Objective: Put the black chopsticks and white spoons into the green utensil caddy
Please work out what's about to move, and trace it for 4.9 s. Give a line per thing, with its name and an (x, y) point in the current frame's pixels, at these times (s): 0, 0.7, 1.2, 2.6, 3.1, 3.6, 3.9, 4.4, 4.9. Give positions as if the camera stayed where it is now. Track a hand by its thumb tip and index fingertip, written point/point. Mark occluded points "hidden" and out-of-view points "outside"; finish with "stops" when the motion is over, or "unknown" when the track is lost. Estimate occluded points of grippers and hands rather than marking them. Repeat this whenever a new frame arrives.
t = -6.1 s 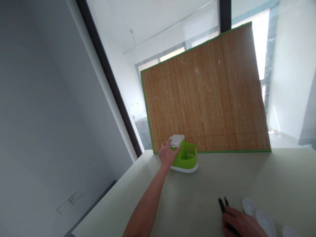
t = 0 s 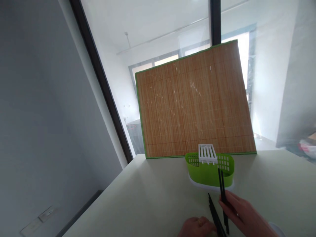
pair of black chopsticks: (223, 199) (223, 195) (221, 196) (193, 151) (196, 152) stops
left hand: outside/(218, 233) (197, 172)/(195, 165) (223, 191)/(225, 188) (192, 142)/(191, 143) (195, 149)/(197, 147) (195, 152)/(196, 149) (190, 157)/(190, 152) (214, 214)/(208, 190) (219, 224)/(212, 196)
right hand: (222, 202)/(221, 206) (222, 201)/(219, 205) (218, 206)/(217, 210) (222, 221)/(215, 217) (223, 223)/(215, 219) (223, 223)/(215, 218) (224, 223)/(217, 220) (223, 223)/(220, 222) (222, 223)/(219, 222)

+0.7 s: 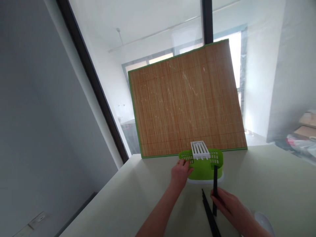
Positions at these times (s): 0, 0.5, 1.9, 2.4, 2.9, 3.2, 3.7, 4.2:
pair of black chopsticks: (215, 190) (213, 191) (187, 149) (190, 151) stops
pair of black chopsticks: (211, 214) (211, 214) (211, 214) (211, 214) (211, 214) (211, 214) (206, 209) (205, 210)
left hand: (191, 170)/(189, 163) (214, 187)/(216, 184) (186, 141)/(186, 142) (190, 147)/(192, 146) (189, 150)/(190, 147) (184, 155)/(185, 150) (207, 209)/(201, 187) (212, 219)/(205, 192)
right hand: (214, 197)/(211, 200) (210, 202)/(209, 205) (214, 215)/(208, 213) (215, 217)/(208, 214) (215, 217)/(208, 214) (216, 218)/(210, 215) (215, 218)/(213, 217) (215, 217)/(212, 217)

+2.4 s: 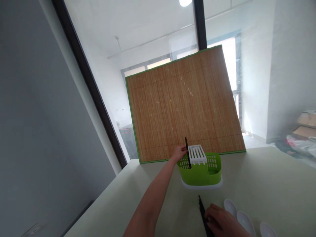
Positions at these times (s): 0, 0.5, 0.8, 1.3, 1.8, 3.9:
pair of black chopsticks: (204, 217) (204, 217) (204, 217) (202, 219) (200, 220) (202, 228)
left hand: (187, 151)/(189, 150) (187, 154)/(188, 151) (181, 160)/(182, 155) (205, 217)/(200, 193) (210, 227)/(204, 199) (200, 208)/(197, 194)
right hand: (214, 225)/(207, 222) (215, 226)/(207, 222) (215, 226)/(209, 223) (215, 226)/(212, 225) (214, 226)/(211, 225) (214, 214)/(212, 215)

